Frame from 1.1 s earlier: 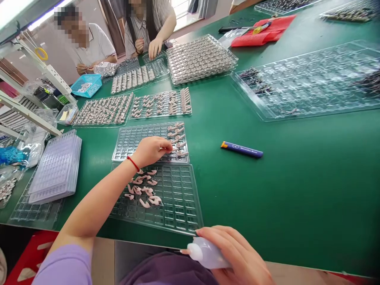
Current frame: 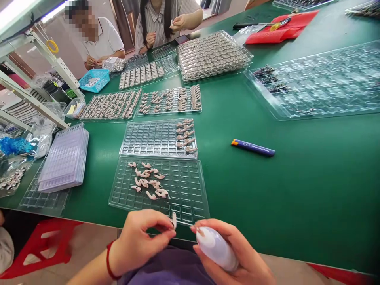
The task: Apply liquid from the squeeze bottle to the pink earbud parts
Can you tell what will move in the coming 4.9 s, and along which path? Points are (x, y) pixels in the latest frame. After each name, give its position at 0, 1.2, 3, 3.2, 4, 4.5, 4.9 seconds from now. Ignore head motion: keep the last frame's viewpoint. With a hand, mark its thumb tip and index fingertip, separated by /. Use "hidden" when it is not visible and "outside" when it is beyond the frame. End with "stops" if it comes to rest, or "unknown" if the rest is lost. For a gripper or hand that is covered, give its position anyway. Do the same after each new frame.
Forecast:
translucent white squeeze bottle: hidden (207, 250) hidden (205, 273) (187, 265) (208, 269) outside
pink earbud part: (174, 220) (166, 242) (161, 234) (171, 250) (171, 245) (180, 262) (188, 273)
left hand: (171, 230)/(174, 231) (169, 248)/(171, 246) (158, 238)/(162, 234) (171, 252)/(172, 252) (175, 246)/(174, 252) (181, 261)/(185, 267) (193, 279)/outside

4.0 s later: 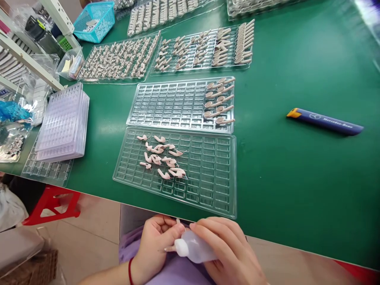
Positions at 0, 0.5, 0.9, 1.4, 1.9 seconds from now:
translucent white squeeze bottle: (197, 247) (230, 260) outside outside (230, 273)
pink earbud part: (178, 223) (190, 244) (202, 260) (203, 263) (191, 242)
left hand: (184, 226)/(180, 229) (193, 246)/(194, 248) (209, 268)/(210, 269) (208, 269)/(213, 270) (197, 243)/(195, 246)
right hand: (205, 234)/(191, 231) (204, 250)/(204, 238) (211, 277)/(217, 257) (217, 271)/(220, 260) (214, 250)/(214, 246)

